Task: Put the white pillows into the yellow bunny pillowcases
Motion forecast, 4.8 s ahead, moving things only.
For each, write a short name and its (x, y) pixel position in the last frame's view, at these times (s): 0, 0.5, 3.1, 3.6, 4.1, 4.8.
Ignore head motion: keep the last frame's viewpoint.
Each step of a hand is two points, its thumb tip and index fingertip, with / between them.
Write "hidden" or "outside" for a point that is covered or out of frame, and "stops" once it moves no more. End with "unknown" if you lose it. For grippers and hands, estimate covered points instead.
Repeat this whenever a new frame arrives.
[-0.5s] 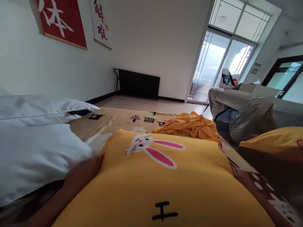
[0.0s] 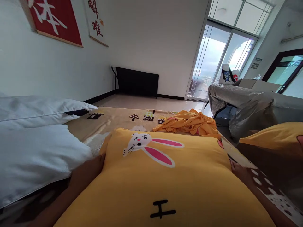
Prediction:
pillow in yellow bunny pillowcase: (163, 182) (165, 179) (162, 166) (162, 166) (164, 165) (167, 172)
left hand: (105, 168)/(108, 166) (155, 124)/(155, 124) (122, 131)/(118, 142) (122, 131)/(118, 143) (119, 128)/(116, 132) (150, 150)/(151, 141)
right hand: (231, 164)/(225, 165) (186, 128)/(185, 127) unknown

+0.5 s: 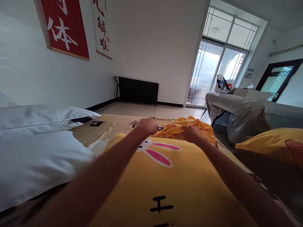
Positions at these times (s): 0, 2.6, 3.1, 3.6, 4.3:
pillow in yellow bunny pillowcase: (163, 182) (162, 172) (161, 171) (163, 169) (166, 176)
left hand: (155, 130)/(155, 130) (125, 137)/(120, 148) (124, 137)/(120, 148) (122, 134)/(119, 138) (151, 154)/(152, 146)

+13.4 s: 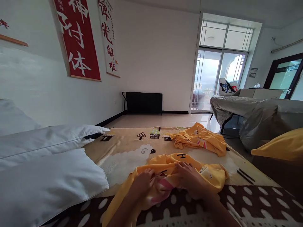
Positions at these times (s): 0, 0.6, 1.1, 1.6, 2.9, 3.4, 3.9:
empty yellow bunny pillowcase: (166, 178) (167, 177) (164, 177) (144, 171) (191, 178) (167, 177) (166, 178)
left hand: (154, 177)/(155, 177) (142, 181)/(147, 174) (134, 168)/(135, 170) (84, 155)/(88, 149) (122, 156)/(122, 159) (89, 156)/(89, 146) (113, 155)/(113, 153)
right hand: (181, 179)/(175, 170) (198, 163)/(196, 166) (194, 151)/(191, 152) (201, 152)/(198, 155) (275, 150)/(256, 132) unknown

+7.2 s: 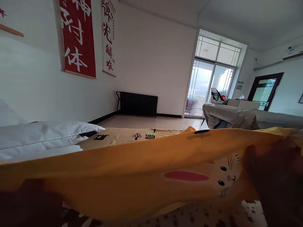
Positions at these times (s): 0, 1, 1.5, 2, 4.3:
empty yellow bunny pillowcase: (151, 173) (158, 161) (156, 160) (163, 168) (170, 200)
right hand: (245, 144)/(287, 133) (253, 139)/(275, 124) (240, 140)/(253, 128) (237, 135)/(240, 121) unknown

